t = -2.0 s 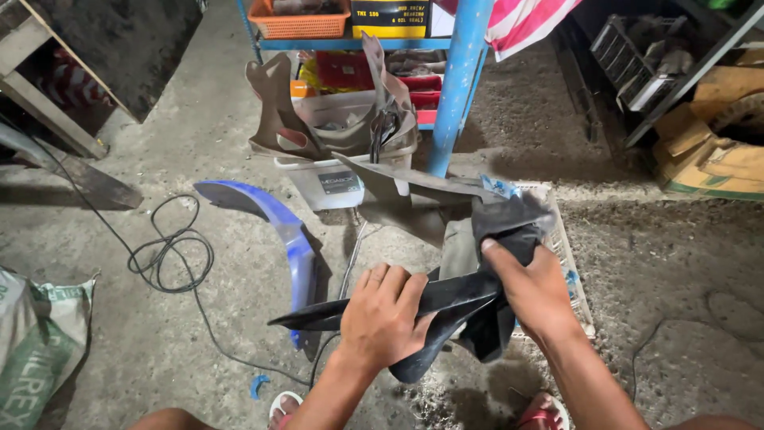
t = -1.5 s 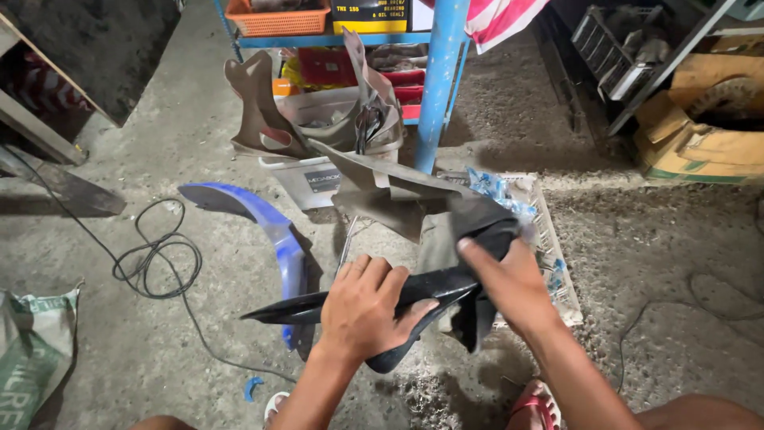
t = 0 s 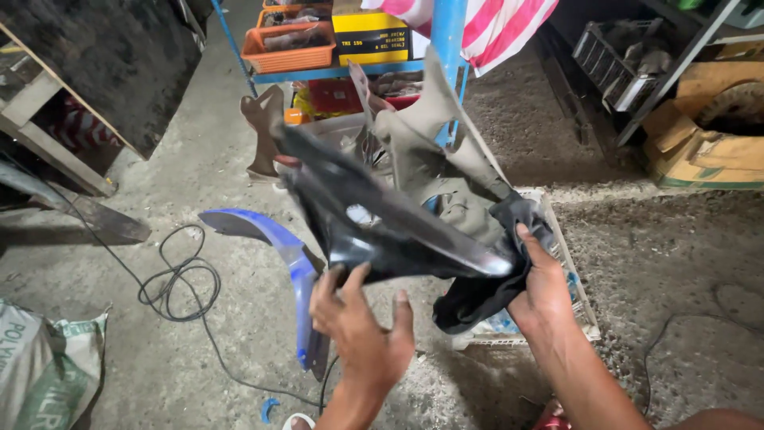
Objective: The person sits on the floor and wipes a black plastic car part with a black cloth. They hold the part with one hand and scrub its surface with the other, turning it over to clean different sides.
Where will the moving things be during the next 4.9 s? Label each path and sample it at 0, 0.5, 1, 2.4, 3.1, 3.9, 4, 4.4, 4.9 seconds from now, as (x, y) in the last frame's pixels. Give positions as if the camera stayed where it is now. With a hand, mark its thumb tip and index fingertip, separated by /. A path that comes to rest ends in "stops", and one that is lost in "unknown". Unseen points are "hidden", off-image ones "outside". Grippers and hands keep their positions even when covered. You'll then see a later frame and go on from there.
black plastic fairing panel: (430, 227) (429, 236) (409, 248) (409, 258) (394, 246) (416, 266) (415, 264) (411, 251) (429, 270)
black cloth: (507, 257) (483, 254) (485, 237) (481, 274) (470, 254) (482, 286) (478, 288) (463, 298) (479, 289)
left hand: (402, 297)/(368, 266) (400, 264)/(359, 238) (382, 263)/(355, 249) (354, 270)/(340, 254) (349, 260)/(344, 252) (356, 277)/(343, 259) (357, 274)/(344, 257) (343, 263)/(341, 253) (339, 275)/(354, 262)
right hand: (522, 230)/(506, 223) (488, 246)/(475, 249) (446, 252)/(481, 238) (493, 242)/(474, 256) (431, 283)/(466, 261) (501, 241)/(476, 251) (501, 244)/(482, 264) (491, 239)/(467, 269) (504, 240)/(469, 243)

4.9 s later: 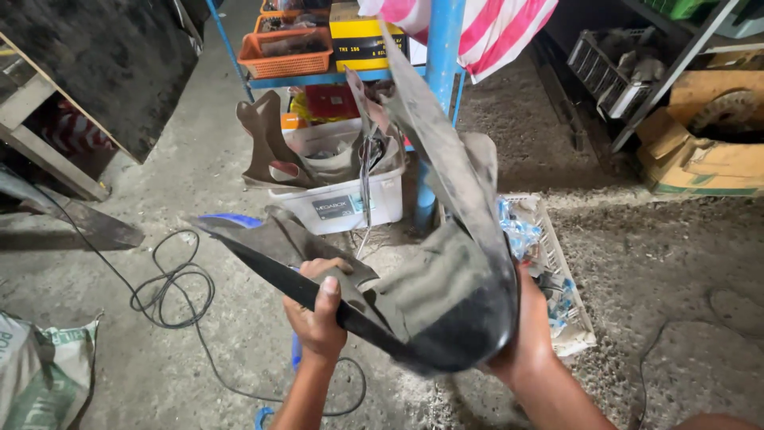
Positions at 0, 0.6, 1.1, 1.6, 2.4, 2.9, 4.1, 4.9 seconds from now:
black plastic fairing panel: (424, 281) (414, 277) (417, 287) (422, 288) (410, 298) (406, 281) (402, 274) (424, 308)
black cloth: (474, 298) (493, 286) (487, 309) (488, 322) (485, 293) (505, 240) (469, 270) (512, 297)
left hand: (333, 286)/(349, 273) (334, 285)/(343, 272) (349, 295)/(345, 274) (348, 296)/(350, 277) (313, 292)/(334, 274) (311, 278)/(330, 268) (329, 283)/(335, 273) (351, 284)/(349, 243)
right hand: (498, 251)/(463, 253) (497, 261)/(468, 270) (495, 249)/(471, 269) (488, 252)/(463, 264) (497, 246)/(460, 257) (506, 262)/(507, 265) (486, 251)/(444, 272) (506, 241)/(479, 247)

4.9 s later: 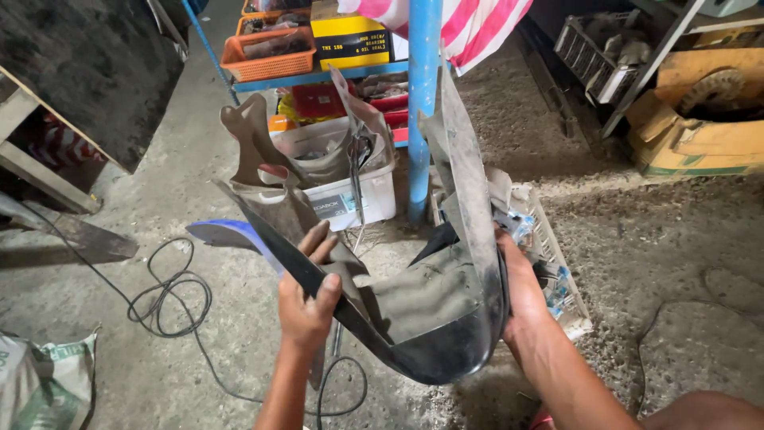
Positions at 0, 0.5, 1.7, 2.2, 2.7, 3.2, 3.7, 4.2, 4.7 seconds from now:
black plastic fairing panel: (415, 296) (418, 252) (360, 266) (335, 272) (337, 276) (388, 281) (336, 276) (333, 278) (326, 268)
black cloth: (501, 281) (468, 260) (465, 216) (399, 251) (412, 231) (491, 229) (423, 248) (405, 259) (405, 258)
left hand: (341, 276)/(338, 236) (459, 290)/(430, 244) (384, 292)/(361, 295) (396, 303)/(370, 303) (396, 300)/(372, 303) (394, 308)/(368, 307) (410, 319)/(383, 312) (402, 322)/(378, 312) (382, 295)/(374, 280)
right hand: (493, 226)/(468, 234) (486, 224)/(463, 238) (442, 251)/(446, 256) (421, 274)/(418, 233) (413, 267)/(416, 231) (532, 199)/(503, 192) (434, 262)/(426, 241) (414, 291)/(401, 262) (413, 285)/(412, 256)

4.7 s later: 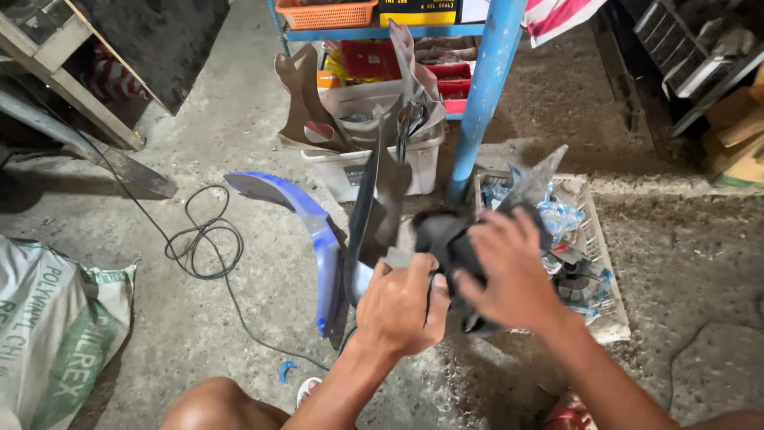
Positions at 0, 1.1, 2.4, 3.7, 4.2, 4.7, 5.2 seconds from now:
black plastic fairing panel: (380, 245) (399, 265) (393, 255) (444, 291) (442, 280) (432, 270) (430, 278)
black cloth: (460, 245) (521, 207) (501, 237) (563, 205) (543, 208) (577, 196) (501, 210)
left hand: (436, 283)/(429, 265) (439, 289)/(426, 288) (427, 285)/(416, 285) (432, 308)/(405, 308) (450, 303)/(409, 292) (436, 275)/(406, 265) (441, 288)/(416, 281)
right hand: (464, 275)/(468, 243) (513, 233)/(531, 219) (448, 285)/(442, 242) (582, 221)/(580, 191) (558, 208)/(569, 182) (619, 193)/(607, 176) (496, 231)/(537, 210)

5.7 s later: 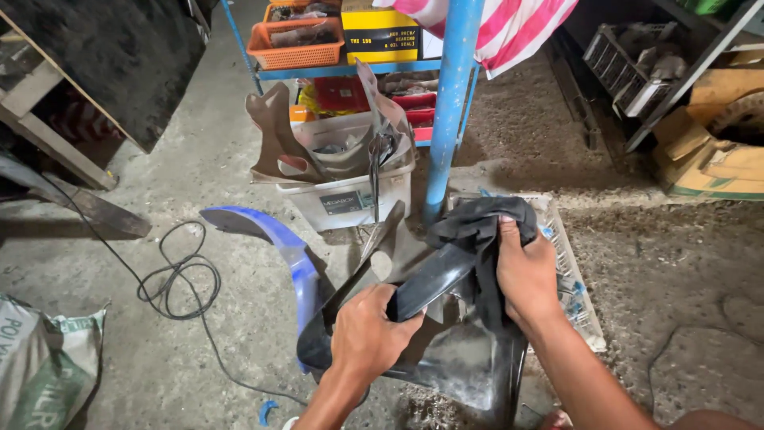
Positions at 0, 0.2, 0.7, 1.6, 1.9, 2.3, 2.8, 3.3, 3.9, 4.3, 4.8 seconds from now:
black plastic fairing panel: (418, 305) (417, 303) (414, 299) (404, 292) (418, 303) (427, 305) (421, 306) (414, 306) (407, 299) (394, 294) (394, 290)
black cloth: (489, 229) (474, 237) (531, 217) (482, 244) (515, 231) (506, 225) (492, 210) (482, 220) (484, 225) (455, 232) (491, 232)
left hand: (415, 316)/(400, 296) (414, 316)/(396, 295) (415, 306)/(401, 300) (406, 306)/(397, 296) (414, 319)/(400, 295) (425, 326)/(414, 303) (423, 320)/(414, 299) (419, 325)/(403, 305) (421, 317)/(401, 299) stops
right hand: (501, 224)/(492, 224) (457, 253)/(497, 227) (525, 231)/(546, 202) (448, 282)/(464, 250) (542, 216)/(522, 212) (504, 228)/(508, 212) (496, 222)/(516, 189) (435, 279)/(515, 197) (439, 270)/(515, 203) (445, 271)/(462, 230) (488, 241)/(491, 242)

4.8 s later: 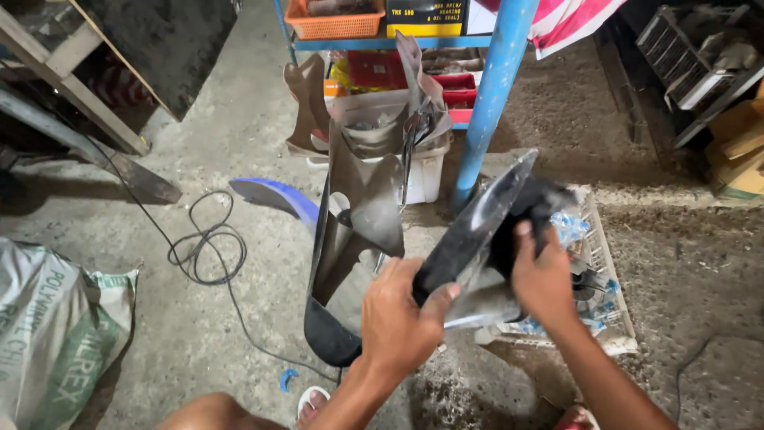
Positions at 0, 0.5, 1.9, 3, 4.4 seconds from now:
black plastic fairing panel: (424, 272) (385, 261) (405, 256) (433, 285) (440, 302)
black cloth: (525, 221) (468, 233) (523, 189) (509, 225) (502, 232)
left hand: (448, 292)/(433, 279) (449, 293)/(430, 272) (422, 264)/(397, 256) (451, 301)/(439, 282) (437, 297)/(419, 291)
right hand: (523, 230)/(524, 231) (474, 281)/(454, 243) (543, 188)/(538, 193) (530, 200)/(534, 230) (479, 270)/(484, 262)

